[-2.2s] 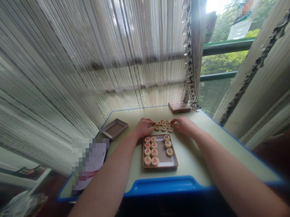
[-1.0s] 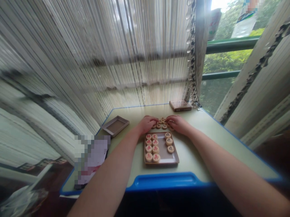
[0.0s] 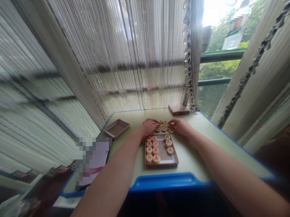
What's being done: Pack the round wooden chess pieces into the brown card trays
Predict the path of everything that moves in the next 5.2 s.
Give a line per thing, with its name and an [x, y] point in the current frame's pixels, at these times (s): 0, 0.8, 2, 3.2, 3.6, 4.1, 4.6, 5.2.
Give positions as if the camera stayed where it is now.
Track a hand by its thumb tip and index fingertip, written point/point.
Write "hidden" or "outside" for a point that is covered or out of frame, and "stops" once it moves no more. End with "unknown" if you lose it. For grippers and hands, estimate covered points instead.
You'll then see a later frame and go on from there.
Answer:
left hand: [158, 124]/[160, 126] [159, 125]/[161, 125] [152, 128]/[151, 127] [158, 132]/[157, 131] [158, 131]/[158, 130] [153, 127]/[155, 124] [156, 125]/[156, 125] [152, 125]/[156, 124]
right hand: [174, 125]/[168, 124] [168, 127]/[164, 127] [170, 126]/[169, 125] [165, 131]/[164, 128] [165, 132]/[165, 128] [165, 131]/[165, 128] [170, 132]/[169, 128] [168, 123]/[166, 118]

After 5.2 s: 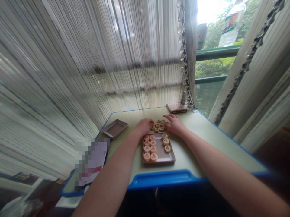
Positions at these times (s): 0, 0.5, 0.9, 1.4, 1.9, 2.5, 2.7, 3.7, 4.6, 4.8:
round wooden chess piece: hidden [164, 122] [164, 121] [159, 117] [158, 117] [159, 118] [159, 119] [170, 149] [169, 151] [168, 148]
left hand: [149, 124]/[154, 123] [149, 124]/[153, 123] [149, 124]/[153, 124] [159, 121]/[159, 117] [159, 120]/[158, 116] [159, 120]/[158, 117] [159, 121]/[159, 118] [169, 155]/[172, 155] [165, 152]/[170, 153] [164, 151]/[170, 153]
right hand: [165, 122]/[164, 117] [163, 120]/[163, 120] [163, 121]/[164, 121] [159, 117]/[160, 116] [159, 119]/[159, 115] [160, 120]/[159, 116] [160, 121]/[159, 118] [170, 153]/[168, 147] stops

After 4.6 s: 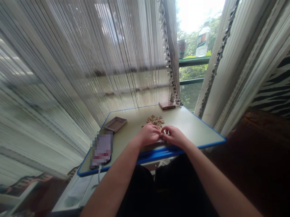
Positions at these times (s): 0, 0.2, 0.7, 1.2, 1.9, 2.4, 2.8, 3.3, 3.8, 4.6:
round wooden chess piece: [162, 134] [161, 133] [161, 133] [160, 120] [159, 116] hidden hidden hidden hidden hidden
left hand: [158, 135]/[163, 136] [158, 135]/[162, 136] [156, 133]/[160, 134] [146, 119]/[149, 118] [149, 118]/[149, 118] stops
right hand: [162, 135]/[162, 133] [163, 135]/[162, 133] [162, 135]/[161, 132] [161, 121]/[159, 121] [160, 115]/[158, 115] [161, 115]/[159, 115] [157, 111]/[157, 111] [160, 115]/[158, 114] [159, 116]/[159, 114] [157, 116]/[157, 116]

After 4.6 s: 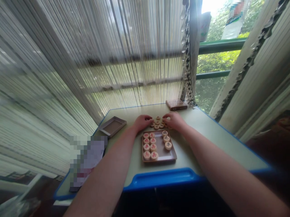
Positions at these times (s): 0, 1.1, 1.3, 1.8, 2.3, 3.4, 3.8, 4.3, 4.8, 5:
left hand: [154, 121]/[153, 120] [154, 120]/[153, 119] [154, 120]/[153, 120] [153, 120]/[154, 119] [155, 120]/[154, 118] [158, 126]/[155, 119] [156, 123]/[153, 119] [152, 120]/[153, 119] [151, 121]/[153, 119] [149, 122]/[153, 119]
right hand: [164, 119]/[163, 119] [169, 118]/[165, 117] [170, 118]/[167, 117] [166, 124]/[168, 123] [169, 130]/[168, 125] [169, 127]/[169, 123] [169, 125]/[168, 121] [172, 126]/[169, 122] [170, 125]/[167, 123] [169, 124]/[167, 122]

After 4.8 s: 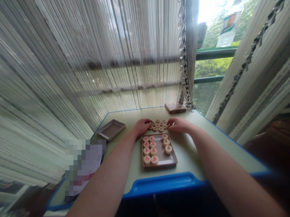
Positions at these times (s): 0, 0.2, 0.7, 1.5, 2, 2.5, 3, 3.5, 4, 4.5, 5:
left hand: [151, 124]/[153, 122] [148, 125]/[152, 122] [151, 127]/[153, 122] [155, 124]/[156, 122] [150, 126]/[155, 120] [149, 128]/[152, 121] [153, 130]/[155, 123] [155, 131]/[156, 126] [151, 126]/[153, 122] [150, 124]/[153, 122] [154, 126]/[155, 122]
right hand: [170, 128]/[167, 126] [169, 127]/[167, 125] [161, 121]/[158, 119] [168, 122]/[165, 122] [170, 128]/[166, 124] [169, 128]/[166, 124] [161, 125]/[158, 125] [167, 121]/[163, 120] [173, 126]/[170, 124] [170, 129]/[169, 125] [169, 128]/[167, 124]

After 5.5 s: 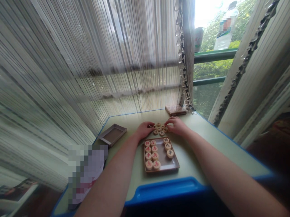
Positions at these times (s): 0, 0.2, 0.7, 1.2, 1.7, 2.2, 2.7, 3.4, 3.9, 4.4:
left hand: [155, 129]/[155, 125] [155, 129]/[154, 124] [151, 131]/[154, 124] [152, 131]/[155, 125] [150, 126]/[151, 122] [144, 124]/[147, 122] [140, 124]/[143, 119] [149, 129]/[152, 127] [151, 127]/[155, 130] [152, 126]/[154, 129]
right hand: [167, 126]/[164, 126] [172, 124]/[167, 122] [169, 125]/[166, 125] [168, 126]/[166, 124] [172, 121]/[169, 119] [170, 118]/[170, 112] [165, 125]/[164, 121] [168, 129]/[165, 127] [173, 127]/[169, 125] [170, 127]/[167, 126]

